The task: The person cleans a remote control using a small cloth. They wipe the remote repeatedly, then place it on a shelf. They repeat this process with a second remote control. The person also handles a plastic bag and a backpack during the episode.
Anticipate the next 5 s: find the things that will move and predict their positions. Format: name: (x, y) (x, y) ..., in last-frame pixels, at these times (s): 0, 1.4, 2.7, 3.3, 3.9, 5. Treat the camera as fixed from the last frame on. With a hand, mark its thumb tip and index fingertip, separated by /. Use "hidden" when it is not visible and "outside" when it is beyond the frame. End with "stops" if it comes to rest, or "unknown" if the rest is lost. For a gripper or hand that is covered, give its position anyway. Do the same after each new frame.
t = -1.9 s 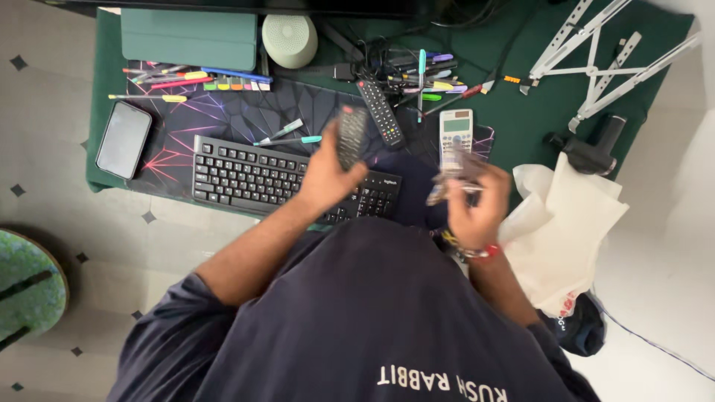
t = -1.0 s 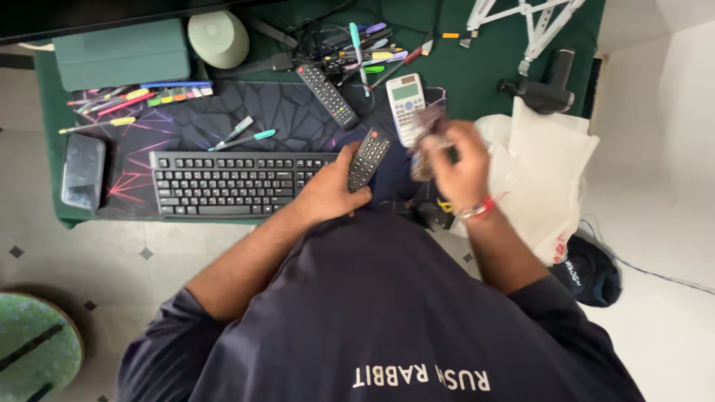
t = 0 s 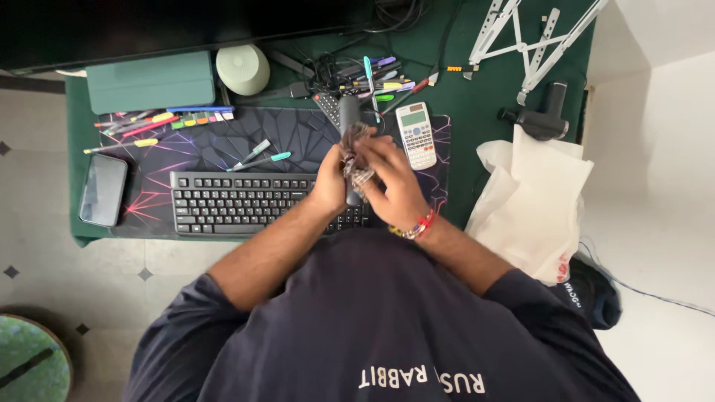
black remote control: (351, 145) (389, 142) (295, 159) (295, 117) (325, 125) (335, 138)
small brown checkered cloth: (357, 156) (386, 174) (307, 155) (298, 186) (349, 119) (373, 128)
left hand: (341, 144)/(368, 133) (372, 140)/(401, 136) (320, 182)/(284, 105) (278, 114)/(303, 107) (310, 127)/(332, 120) (343, 160)/(325, 114)
right hand: (364, 178)/(363, 154) (406, 195)/(387, 184) (331, 152)/(321, 140) (329, 174)/(306, 161) (357, 149)/(348, 128) (388, 136)/(388, 115)

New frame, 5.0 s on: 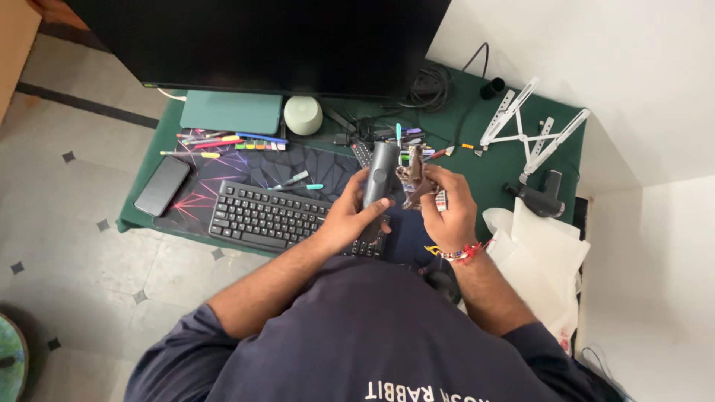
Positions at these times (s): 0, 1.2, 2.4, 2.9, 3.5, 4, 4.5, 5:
black remote control: (379, 188) (385, 196) (399, 189) (407, 178) (399, 178) (360, 165) (340, 161) (341, 158)
small brown checkered cloth: (417, 179) (409, 173) (400, 187) (420, 182) (431, 171) (370, 172) (392, 155) (414, 143)
left hand: (384, 204)/(373, 169) (387, 229)/(386, 172) (403, 230)/(410, 181) (405, 223)/(404, 161) (399, 222)/(396, 160) (359, 210)/(356, 148) (329, 196)/(325, 148) (328, 197)/(329, 142)
right hand: (427, 188)/(431, 169) (411, 200)/(401, 189) (422, 197)/(413, 183) (434, 201)/(422, 188) (427, 199)/(413, 187) (387, 184)/(370, 173) (404, 161)/(409, 140) (412, 153)/(418, 133)

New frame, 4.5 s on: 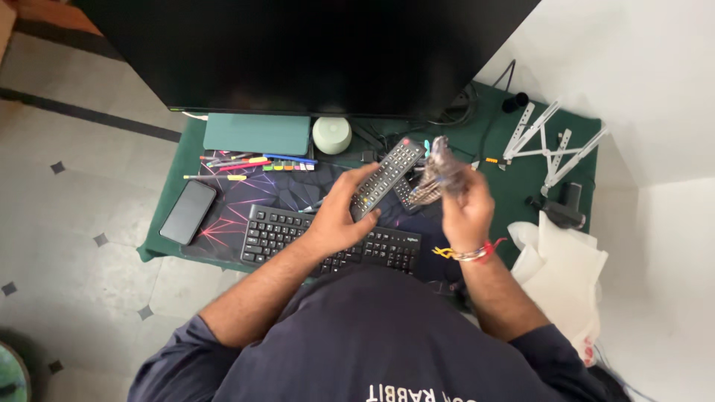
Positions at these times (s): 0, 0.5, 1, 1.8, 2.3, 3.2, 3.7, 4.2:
black remote control: (385, 179) (386, 176) (393, 176) (397, 170) (398, 173) (385, 159) (387, 180) (390, 186)
small brown checkered cloth: (436, 173) (460, 163) (405, 173) (401, 181) (474, 169) (389, 201) (396, 196) (398, 189)
left hand: (373, 213)/(372, 166) (370, 213)/(376, 161) (376, 212)/(380, 151) (381, 207)/(380, 148) (381, 204)/(377, 147) (376, 180)/(383, 154) (376, 196)/(387, 173) (376, 188)/(387, 179)
right hand: (448, 180)/(454, 160) (457, 172)/(465, 153) (410, 189)/(403, 178) (408, 195)/(400, 183) (494, 170)/(495, 159) (411, 202)/(404, 186) (408, 207)/(408, 196) (408, 206)/(409, 190)

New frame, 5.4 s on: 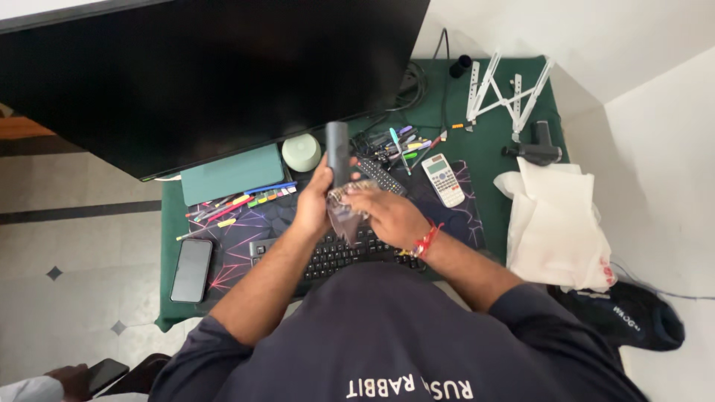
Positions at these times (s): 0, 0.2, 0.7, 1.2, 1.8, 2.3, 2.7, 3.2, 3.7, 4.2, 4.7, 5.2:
black remote control: (338, 165) (353, 157) (350, 177) (354, 184) (354, 217) (415, 219) (502, 242) (670, 306) outside outside outside outside
small brown checkered cloth: (349, 209) (346, 188) (368, 174) (359, 206) (360, 206) (419, 199) (497, 228) (670, 288) outside outside outside outside
left hand: (329, 170)/(340, 148) (326, 158)/(353, 153) (340, 166)/(354, 172) (340, 163)/(364, 161) (340, 173)/(371, 191) (398, 191)/(412, 188) (474, 213)/(484, 213) (634, 268)/(636, 269) outside outside outside outside
right hand: (368, 205)/(350, 195) (364, 202)/(352, 194) (379, 186)/(377, 170) (370, 209)/(365, 194) (385, 209)/(371, 192) (433, 221)/(427, 201) (507, 257)/(510, 234) (661, 315)/(679, 296) outside outside outside outside

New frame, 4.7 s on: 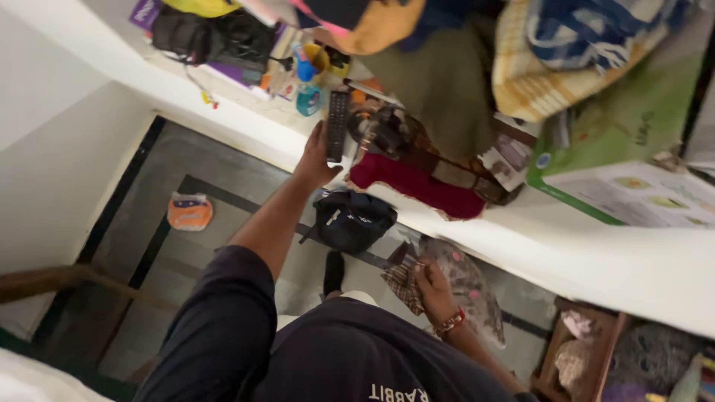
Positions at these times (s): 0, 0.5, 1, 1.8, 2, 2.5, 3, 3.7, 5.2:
black remote control: (336, 126) (405, 109) stops
small brown checkered cloth: (404, 276) (334, 276) outside outside outside outside outside outside outside
left hand: (341, 168)/(322, 120) (300, 303)/(296, 265) outside outside outside outside outside outside outside
right hand: (418, 269)/(416, 265) (349, 284)/(341, 259) outside outside outside outside outside outside outside

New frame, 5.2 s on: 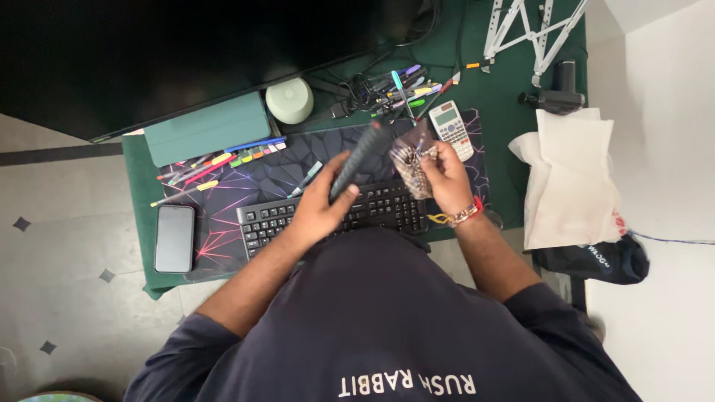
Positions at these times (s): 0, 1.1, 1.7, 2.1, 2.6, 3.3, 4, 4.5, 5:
black remote control: (357, 160) (355, 158) (347, 154) (340, 181) (366, 171) (386, 167) (423, 156) (510, 183) (576, 257)
small brown checkered cloth: (413, 160) (395, 182) (392, 166) (394, 149) (386, 152) (423, 141) (451, 193) (557, 232) (629, 302)
left hand: (351, 193)/(348, 158) (372, 163)/(394, 155) (355, 154)/(373, 154) (352, 157)/(368, 164) (365, 162)/(386, 173) (394, 188)/(386, 157) (429, 154)/(449, 159) (541, 191)/(539, 196) (621, 272)/(609, 265)
right hand: (416, 160)/(417, 148) (411, 200)/(407, 175) (412, 176)/(406, 161) (407, 176)/(406, 156) (406, 177)/(392, 166) (434, 153)/(429, 138) (467, 206)/(459, 192) (551, 247)/(560, 231) (623, 317)/(632, 304)

